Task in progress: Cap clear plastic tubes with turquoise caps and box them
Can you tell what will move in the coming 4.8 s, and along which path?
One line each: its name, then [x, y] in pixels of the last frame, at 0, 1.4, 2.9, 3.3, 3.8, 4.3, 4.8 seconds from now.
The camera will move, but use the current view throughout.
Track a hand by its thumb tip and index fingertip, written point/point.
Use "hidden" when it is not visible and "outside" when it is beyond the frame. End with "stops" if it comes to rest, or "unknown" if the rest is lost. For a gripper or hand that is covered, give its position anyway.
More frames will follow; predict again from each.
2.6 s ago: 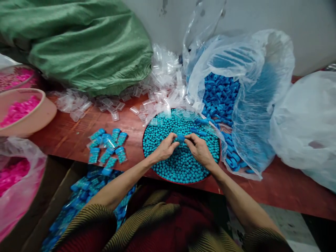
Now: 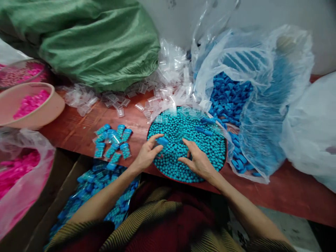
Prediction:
clear tube of turquoise beads: [160, 143] [138, 137] stops
clear tube of turquoise beads: hidden [182, 137] [183, 144] [185, 143] [182, 145] [140, 137] [131, 143]
blue cap: [163, 141] [137, 132] stops
blue cap: hidden [189, 135] [185, 142] [188, 142] [183, 142] [143, 136] [129, 137]
left hand: [162, 146]/[162, 136] [182, 140]/[182, 137] [187, 146]/[188, 141] [188, 148]/[188, 137] [188, 146]/[186, 142] [145, 139]/[144, 131] [184, 140]/[184, 133]
right hand: [180, 157]/[181, 139] [192, 139]/[188, 133] [190, 146]/[187, 146] [193, 141]/[191, 137] [175, 156]/[181, 136] [194, 136]/[192, 131] [203, 129]/[203, 125]

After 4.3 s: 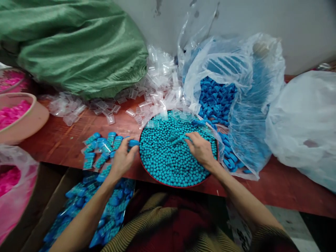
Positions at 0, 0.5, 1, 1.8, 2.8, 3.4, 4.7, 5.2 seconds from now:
clear tube of turquoise beads: [131, 144] [121, 153] stops
clear tube of turquoise beads: [175, 141] [175, 139] [175, 139] [173, 142] [171, 145] [173, 145] [118, 147] [118, 147]
blue cap: [134, 143] [119, 146] [119, 146] [119, 146] [119, 146] [119, 146] hidden hidden
blue cap: hidden [194, 128] [192, 133] [180, 143] [174, 144] [176, 142] [124, 147] [124, 147]
left hand: [136, 146]/[135, 138] [176, 143]/[176, 137] [177, 142]/[176, 139] [173, 143]/[173, 143] [177, 146]/[176, 141] [176, 149]/[176, 136] [157, 139]/[157, 133] [174, 139]/[173, 136]
right hand: [185, 140]/[183, 134] [194, 132]/[194, 128] [196, 133]/[196, 130] [184, 143]/[181, 144] [182, 150]/[174, 148] [175, 148]/[173, 137] [190, 135]/[194, 134] [191, 137]/[191, 136]

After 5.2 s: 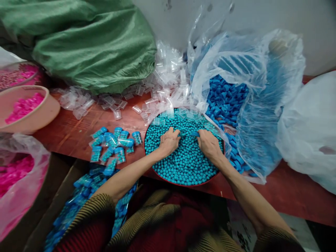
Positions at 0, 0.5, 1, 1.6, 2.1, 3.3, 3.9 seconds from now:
clear tube of turquoise beads: [180, 134] [178, 136] [181, 138] [179, 142] [177, 144] [176, 146] hidden
blue cap: [197, 134] [191, 135] [184, 136] [181, 140] [180, 143] [176, 143] hidden
left hand: [179, 137]/[179, 134] [177, 137]/[178, 136] [181, 141]/[182, 135] [182, 143]/[181, 136] [181, 146]/[180, 140] [181, 148]/[181, 142] [137, 136]/[136, 130]
right hand: [197, 136]/[196, 134] [193, 137]/[188, 134] [187, 137]/[186, 139] [187, 146]/[183, 144] [187, 146]/[187, 137] [170, 157]/[175, 138] [224, 137]/[219, 134]

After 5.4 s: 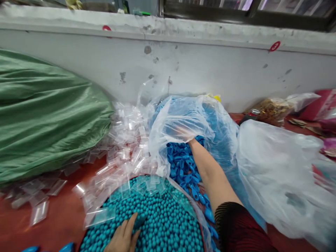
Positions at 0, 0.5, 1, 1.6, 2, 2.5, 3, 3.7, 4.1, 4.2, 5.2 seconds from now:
clear tube of turquoise beads: [140, 221] [140, 221] [141, 221] [146, 219] [146, 220] [144, 225] [139, 238] [136, 251] [139, 250] [139, 251] outside
handful of blue caps: hidden hidden hidden [182, 176] [171, 204] [175, 201] [165, 210] outside outside stops
left hand: [134, 229]/[136, 213] [136, 229]/[136, 213] [140, 223]/[139, 210] [148, 223]/[147, 210] [148, 222]/[148, 212] [146, 230]/[148, 220] [141, 242]/[144, 231] outside/[144, 247] outside/[146, 241] outside/[146, 241] outside/[140, 243]

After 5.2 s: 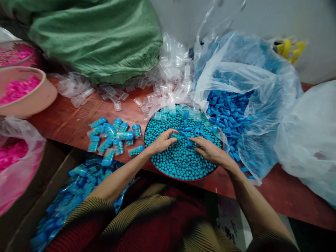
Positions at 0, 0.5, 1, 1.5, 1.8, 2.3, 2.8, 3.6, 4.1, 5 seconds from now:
clear tube of turquoise beads: [176, 137] [175, 138] [177, 135] [178, 137] [180, 138] [179, 139] [179, 141] [178, 140] [177, 145] hidden
blue cap: [189, 142] [186, 139] [180, 132] [181, 134] [182, 135] [182, 137] [181, 140] [179, 137] [177, 142] hidden
left hand: [177, 140]/[178, 135] [176, 140]/[177, 135] [179, 139]/[181, 133] [181, 140]/[181, 130] [183, 143]/[182, 130] [185, 146]/[184, 132] [184, 146]/[185, 138] [183, 144]/[183, 131] [182, 145]/[182, 142] [140, 148]/[143, 140]
right hand: [195, 147]/[186, 140] [187, 139]/[183, 138] [182, 138]/[177, 131] [185, 138]/[183, 135] [187, 138]/[182, 136] [186, 141]/[182, 139] [186, 144]/[181, 143] [173, 156]/[178, 130] [172, 156]/[178, 138] [174, 133]/[172, 128]

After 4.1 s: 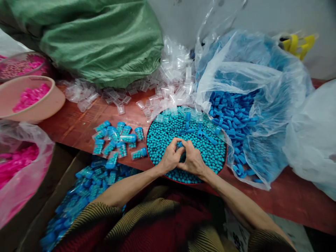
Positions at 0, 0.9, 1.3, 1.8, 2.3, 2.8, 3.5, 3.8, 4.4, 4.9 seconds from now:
empty clear plastic tube: hidden hidden [164, 119] [161, 120] [174, 141] [173, 140] [173, 140] [173, 140] [173, 140] [175, 143]
empty clear plastic tube: hidden hidden hidden [147, 119] [160, 120] [161, 129] [173, 124] [175, 137] hidden hidden
left hand: [185, 147]/[185, 144] [143, 150]/[146, 142] [138, 143]/[141, 138] [152, 121]/[148, 115] [161, 113]/[161, 118] [165, 131]/[165, 126] [172, 115]/[174, 119] [159, 111]/[158, 109] [151, 133]/[152, 128] [171, 150]/[173, 147]
right hand: [174, 158]/[180, 141] [176, 135]/[174, 130] [196, 130]/[194, 130] [165, 124]/[164, 122] [171, 144]/[173, 146] [170, 112]/[174, 102] [173, 132]/[171, 131] [185, 132]/[186, 125] [174, 139]/[170, 129] [176, 142]/[171, 135]

